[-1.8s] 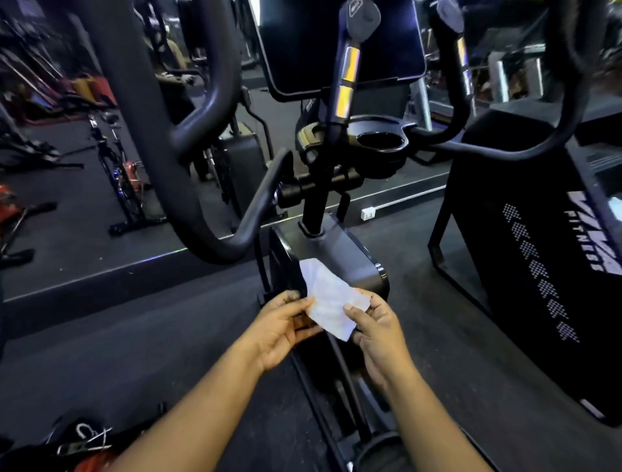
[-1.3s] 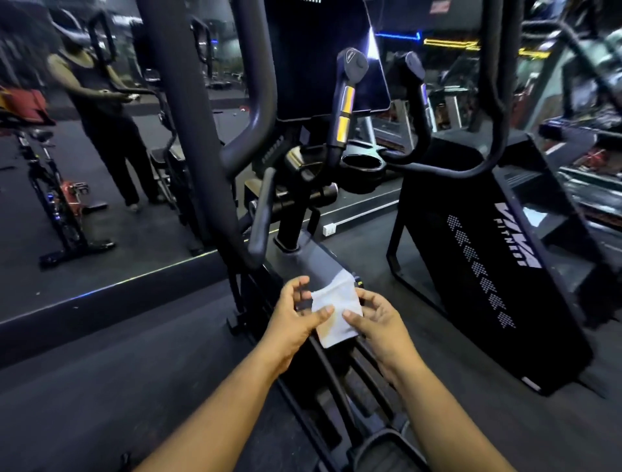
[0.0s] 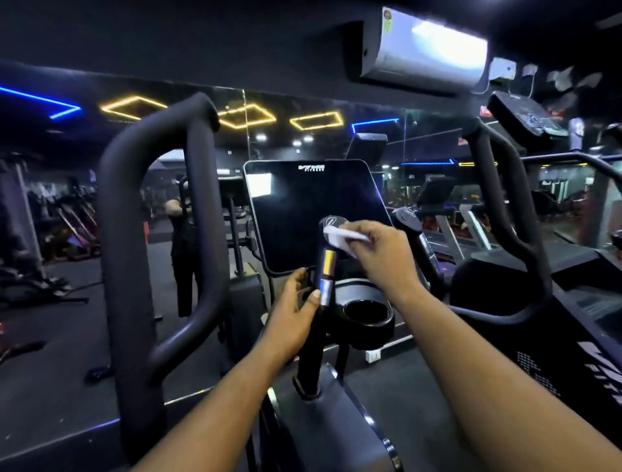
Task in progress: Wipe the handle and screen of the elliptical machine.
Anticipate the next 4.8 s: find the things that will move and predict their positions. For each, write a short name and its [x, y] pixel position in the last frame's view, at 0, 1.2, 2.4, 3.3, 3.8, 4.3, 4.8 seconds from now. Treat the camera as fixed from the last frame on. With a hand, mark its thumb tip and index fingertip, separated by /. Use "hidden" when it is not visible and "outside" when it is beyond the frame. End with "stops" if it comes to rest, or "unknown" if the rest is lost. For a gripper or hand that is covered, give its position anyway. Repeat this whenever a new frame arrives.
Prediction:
white wipe: [342, 238] [329, 249] [329, 285] [324, 324] [327, 273] [325, 262] [319, 286]
left hand: [317, 294]/[310, 271] [313, 279]/[332, 294] [332, 249]/[328, 246] [332, 255]/[325, 245] [310, 252]/[333, 258] [297, 253]/[319, 253] [291, 255]/[309, 260]
right hand: [355, 245]/[342, 231] [307, 305]/[324, 244] [327, 283]/[306, 297] [312, 334]/[334, 306] [314, 303]/[330, 269] [308, 304]/[314, 262] [299, 339]/[306, 280]

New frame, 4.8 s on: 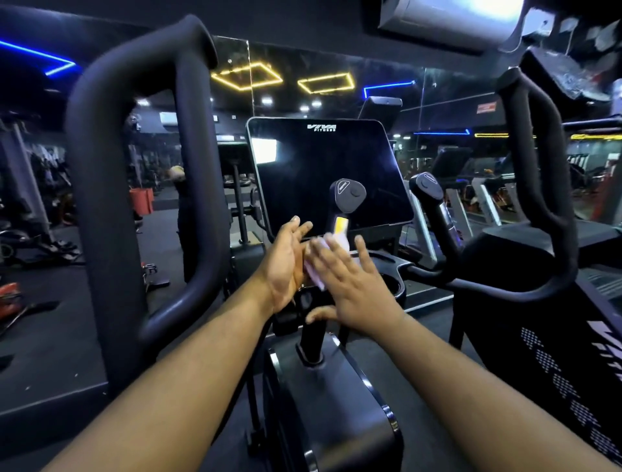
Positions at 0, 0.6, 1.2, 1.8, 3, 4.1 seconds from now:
white wipe: [328, 255] [329, 261] [344, 183] [352, 292] [325, 332] [290, 454]
left hand: [298, 220]/[317, 226] [315, 230]/[332, 227] [334, 281]/[321, 240] [322, 327]/[313, 286] [317, 335]/[311, 295] [286, 464]/[297, 435]
right hand: [305, 310]/[314, 248] [350, 276]/[335, 251] [341, 207]/[351, 173] [356, 310]/[343, 281] [323, 319]/[318, 304] outside/[288, 421]

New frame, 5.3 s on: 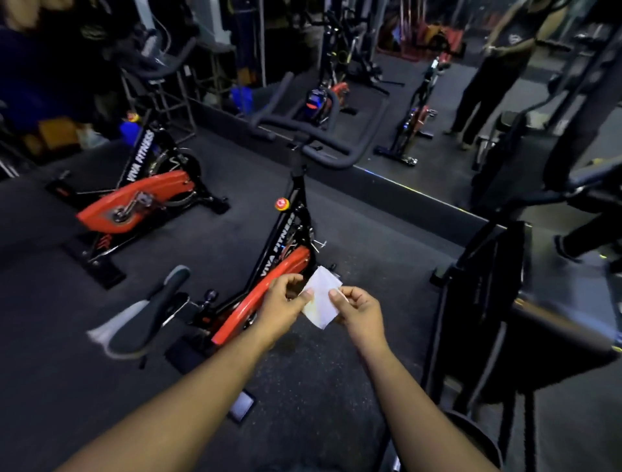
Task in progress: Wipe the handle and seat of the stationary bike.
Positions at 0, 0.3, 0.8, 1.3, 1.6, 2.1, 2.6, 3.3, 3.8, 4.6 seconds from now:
white wipe: [321, 297] [235, 319] [146, 354] [119, 354] [86, 364] outside outside [112, 314] [129, 326] [148, 304]
left hand: [310, 291]/[306, 280] [218, 312]/[236, 307] [136, 345]/[146, 344] [94, 336]/[100, 339] [65, 332]/[75, 328] outside outside [96, 315]/[100, 313] [111, 333]/[132, 302] [111, 332]/[129, 300]
right hand: [332, 294]/[332, 299] [251, 312]/[247, 311] [167, 331]/[155, 325] [145, 364]/[143, 345] [92, 363]/[92, 359] outside [16, 337]/outside [107, 317]/[113, 315] [100, 346]/[133, 324] [124, 318]/[152, 302]

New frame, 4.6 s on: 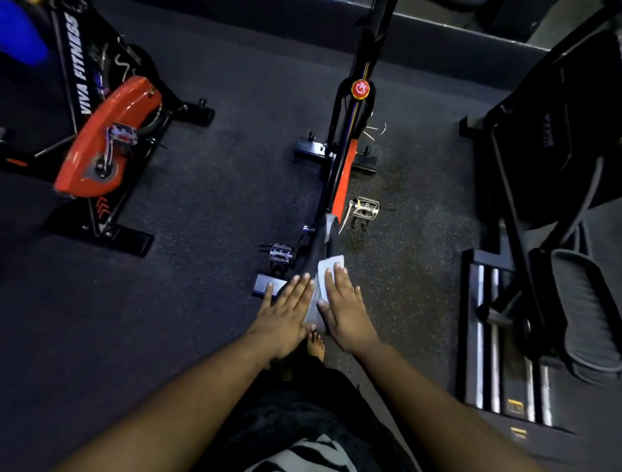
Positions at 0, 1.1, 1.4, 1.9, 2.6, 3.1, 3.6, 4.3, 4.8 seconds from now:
white wipe: [330, 275] [320, 245] [305, 288] [297, 304] [329, 279] [343, 296] [356, 317] [343, 313] [294, 294]
left hand: [314, 319]/[309, 280] [294, 330]/[297, 292] [281, 338]/[283, 306] [265, 330]/[272, 294] [305, 320]/[305, 276] [309, 321]/[306, 277] [308, 321]/[305, 277] [293, 328]/[297, 285] [251, 341]/[263, 296]
right hand: [320, 301]/[329, 271] [313, 295]/[308, 242] [296, 351]/[297, 291] [269, 363]/[289, 306] [298, 308]/[336, 269] [318, 324]/[348, 285] [331, 345]/[355, 303] [309, 343]/[338, 310] [273, 329]/[283, 293]

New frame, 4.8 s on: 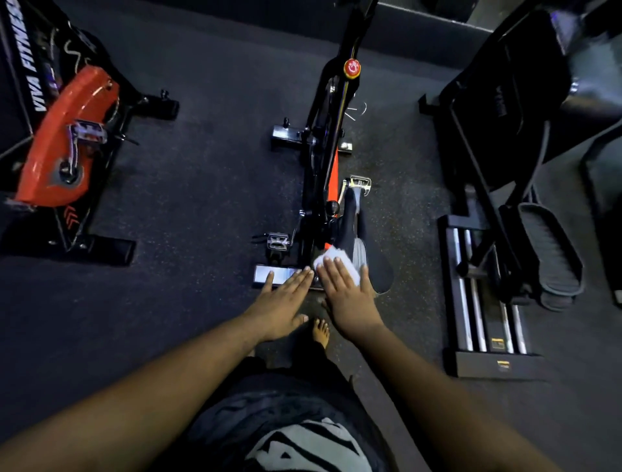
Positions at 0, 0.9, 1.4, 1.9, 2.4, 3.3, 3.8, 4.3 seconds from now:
white wipe: [335, 266] [369, 222] [311, 130] [251, 48] outside outside outside outside
left hand: [306, 314]/[309, 271] [345, 251]/[338, 223] [319, 140]/[322, 150] [247, 37]/[249, 41] outside outside outside outside
right hand: [321, 301]/[325, 267] [371, 230]/[372, 215] [302, 149]/[314, 133] [254, 41]/[256, 48] outside outside outside outside

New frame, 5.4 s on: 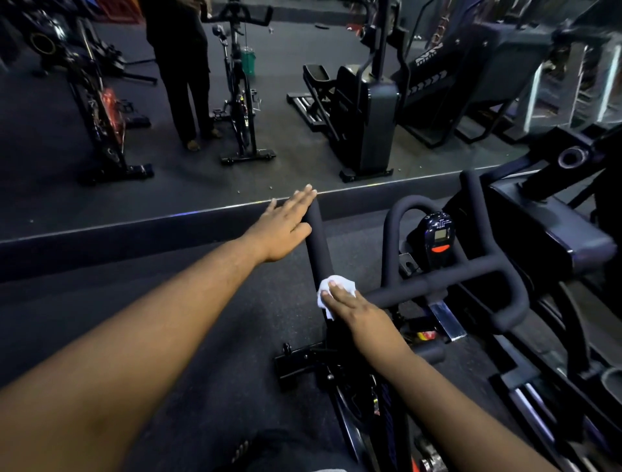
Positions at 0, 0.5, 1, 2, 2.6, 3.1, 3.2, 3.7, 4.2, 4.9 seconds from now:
white wipe: [335, 294] [367, 291] [352, 307] [354, 332] [426, 346] [433, 341] [394, 350] [412, 350] [423, 343] [453, 302]
left hand: [304, 223]/[312, 189] [347, 284]/[348, 252] [346, 282]/[350, 252] [339, 285]/[333, 281] [338, 285]/[334, 280] [336, 283]/[330, 282] [336, 285]/[330, 282] [337, 286]/[331, 280] [377, 304]/[374, 261] [395, 311]/[376, 252]
right hand: [343, 319]/[321, 289] [382, 317]/[367, 293] [359, 335]/[344, 312] [348, 346]/[354, 329] [364, 357]/[402, 353] [360, 365]/[402, 346] [334, 379]/[375, 348] [364, 390]/[396, 345] [441, 367]/[422, 343] [464, 331]/[451, 297]

